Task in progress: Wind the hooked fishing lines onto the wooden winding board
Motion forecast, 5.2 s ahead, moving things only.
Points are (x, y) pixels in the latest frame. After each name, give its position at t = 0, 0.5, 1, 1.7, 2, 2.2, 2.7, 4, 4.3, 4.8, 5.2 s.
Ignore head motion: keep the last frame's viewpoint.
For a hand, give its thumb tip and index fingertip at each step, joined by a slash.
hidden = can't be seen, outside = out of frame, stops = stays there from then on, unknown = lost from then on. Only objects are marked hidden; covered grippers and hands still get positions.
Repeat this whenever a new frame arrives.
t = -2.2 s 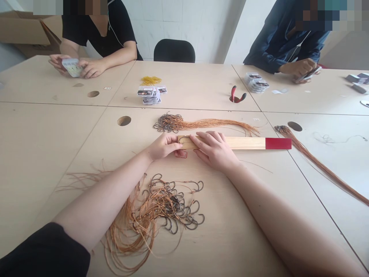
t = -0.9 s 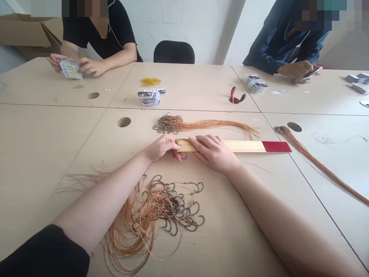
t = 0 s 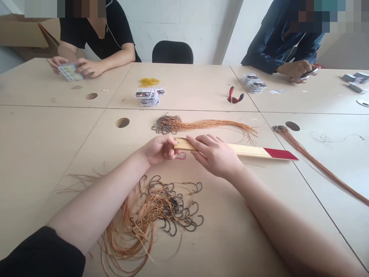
wooden winding board with red end: (236, 150) (245, 157) (234, 145) (236, 145) (236, 146) (235, 145) (235, 145) (254, 144) (260, 141) (239, 148) (239, 152)
fishing hook with orange line: (181, 139) (185, 139) (183, 141) (185, 142) (184, 142) (184, 142) (184, 142) (195, 126) (229, 121) (185, 143) (183, 142)
left hand: (176, 143)/(177, 147) (179, 141)/(181, 146) (180, 149)/(183, 156) (182, 151)/(183, 158) (182, 151)/(184, 158) (182, 151)/(184, 158) (182, 150)/(183, 158) (175, 135)/(186, 148) (175, 135)/(186, 148) (179, 151)/(188, 151) (183, 151)/(187, 152)
right hand: (194, 152)/(188, 138) (197, 150)/(190, 139) (196, 154)/(190, 139) (196, 156)/(192, 140) (196, 156)/(192, 140) (196, 156)/(191, 140) (195, 156)/(191, 140) (208, 145)/(201, 125) (243, 156)/(238, 113) (196, 156)/(190, 141) (194, 155)/(190, 142)

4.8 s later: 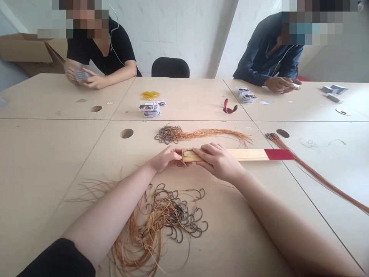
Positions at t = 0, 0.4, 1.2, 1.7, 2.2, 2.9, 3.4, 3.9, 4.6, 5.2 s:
wooden winding board with red end: (238, 155) (237, 159) (239, 160) (239, 160) (238, 160) (239, 161) (240, 162) (241, 163) (253, 158) (248, 157)
fishing hook with orange line: (188, 152) (187, 151) (186, 150) (185, 151) (184, 152) (185, 152) (185, 153) (186, 154) (208, 146) (205, 148)
left hand: (183, 159)/(191, 159) (187, 159)/(190, 160) (186, 157)/(189, 160) (186, 158)/(189, 162) (186, 159)/(191, 162) (187, 160)/(189, 165) (187, 160)/(189, 164) (187, 160)/(189, 165) (184, 151)/(191, 160) (187, 153)/(191, 161)
right hand: (199, 163)/(193, 150) (197, 163)/(193, 150) (197, 164)/(193, 151) (194, 164)/(188, 149) (194, 163)/(186, 150) (193, 165)/(188, 150) (194, 165)/(188, 150) (195, 165)/(188, 151) (223, 164)/(208, 140) (217, 164)/(203, 142)

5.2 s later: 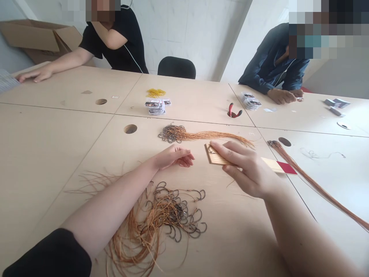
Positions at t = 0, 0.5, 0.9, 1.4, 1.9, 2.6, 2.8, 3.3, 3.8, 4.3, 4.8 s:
wooden winding board with red end: (254, 161) (241, 165) stops
fishing hook with orange line: (212, 148) (189, 157) (188, 156) (189, 156) (189, 155) (191, 152) (192, 149) (187, 141) (182, 136) stops
left hand: (191, 152)/(194, 161) (195, 168)/(198, 147) (189, 163)/(194, 141) (185, 155)/(188, 142) (185, 157)/(189, 147) (188, 157)/(193, 154) (188, 156)/(194, 151) (183, 145)/(185, 139) (173, 136)/(173, 131) stops
right hand: (223, 165)/(210, 143) (196, 168)/(190, 153) (197, 165)/(191, 151) (198, 167)/(192, 162) (198, 166)/(191, 162) (200, 164)/(192, 156) (200, 163)/(192, 155) (211, 155)/(204, 151) (235, 142)/(231, 140) stops

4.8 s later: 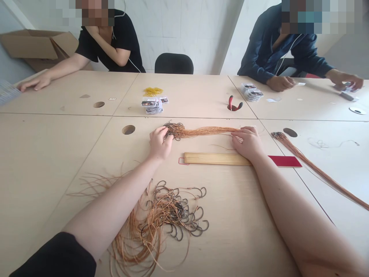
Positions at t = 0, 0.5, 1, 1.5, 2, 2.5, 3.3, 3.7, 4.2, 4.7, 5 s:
fishing hook with orange line: hidden hidden (200, 195) (203, 202) (206, 197) (223, 173) (285, 131) (219, 152) (196, 158) (194, 157) (195, 155)
left hand: (171, 135)/(171, 130) (185, 150)/(188, 143) (189, 154)/(193, 149) (189, 154)/(192, 150) (190, 154)/(192, 151) (189, 155)/(192, 151) (190, 154)/(191, 151) (190, 153)/(192, 150) (198, 165)/(197, 158) (197, 164)/(198, 159) (195, 162)/(198, 158)
right hand: (234, 138)/(230, 135) (228, 139)/(225, 139) (208, 190)/(209, 183) (209, 196)/(208, 193) (212, 196)/(215, 197) (235, 171)/(241, 174) (303, 133)/(313, 136) (231, 146)/(231, 151) (200, 162)/(201, 165) (200, 160)/(199, 164) (201, 158)/(196, 157)

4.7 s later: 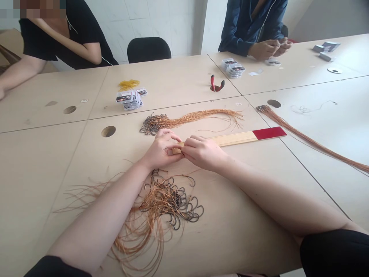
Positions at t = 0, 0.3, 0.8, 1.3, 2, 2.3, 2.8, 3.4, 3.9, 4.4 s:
left hand: (184, 154)/(185, 150) (182, 153)/(185, 149) (181, 151)/(181, 147) (176, 147)/(175, 146) stops
right hand: (186, 150)/(187, 154) (186, 148)/(182, 148) (185, 149)/(182, 146) (184, 152)/(184, 150) (185, 151)/(185, 152) (185, 153)/(180, 146) (185, 151)/(185, 152) (189, 145)/(189, 149) (224, 126)/(228, 128) (244, 123)/(253, 122)

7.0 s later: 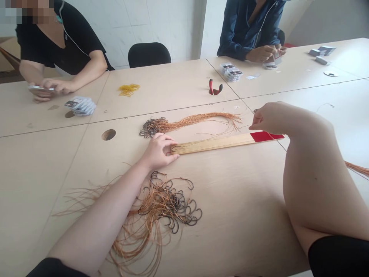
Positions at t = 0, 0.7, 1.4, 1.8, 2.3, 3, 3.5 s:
right hand: (244, 127)/(259, 124) (260, 131)/(253, 126) (187, 152)/(179, 149) (185, 157)/(177, 149) (190, 152)/(179, 146) (190, 151)/(179, 145) (192, 148)/(181, 142)

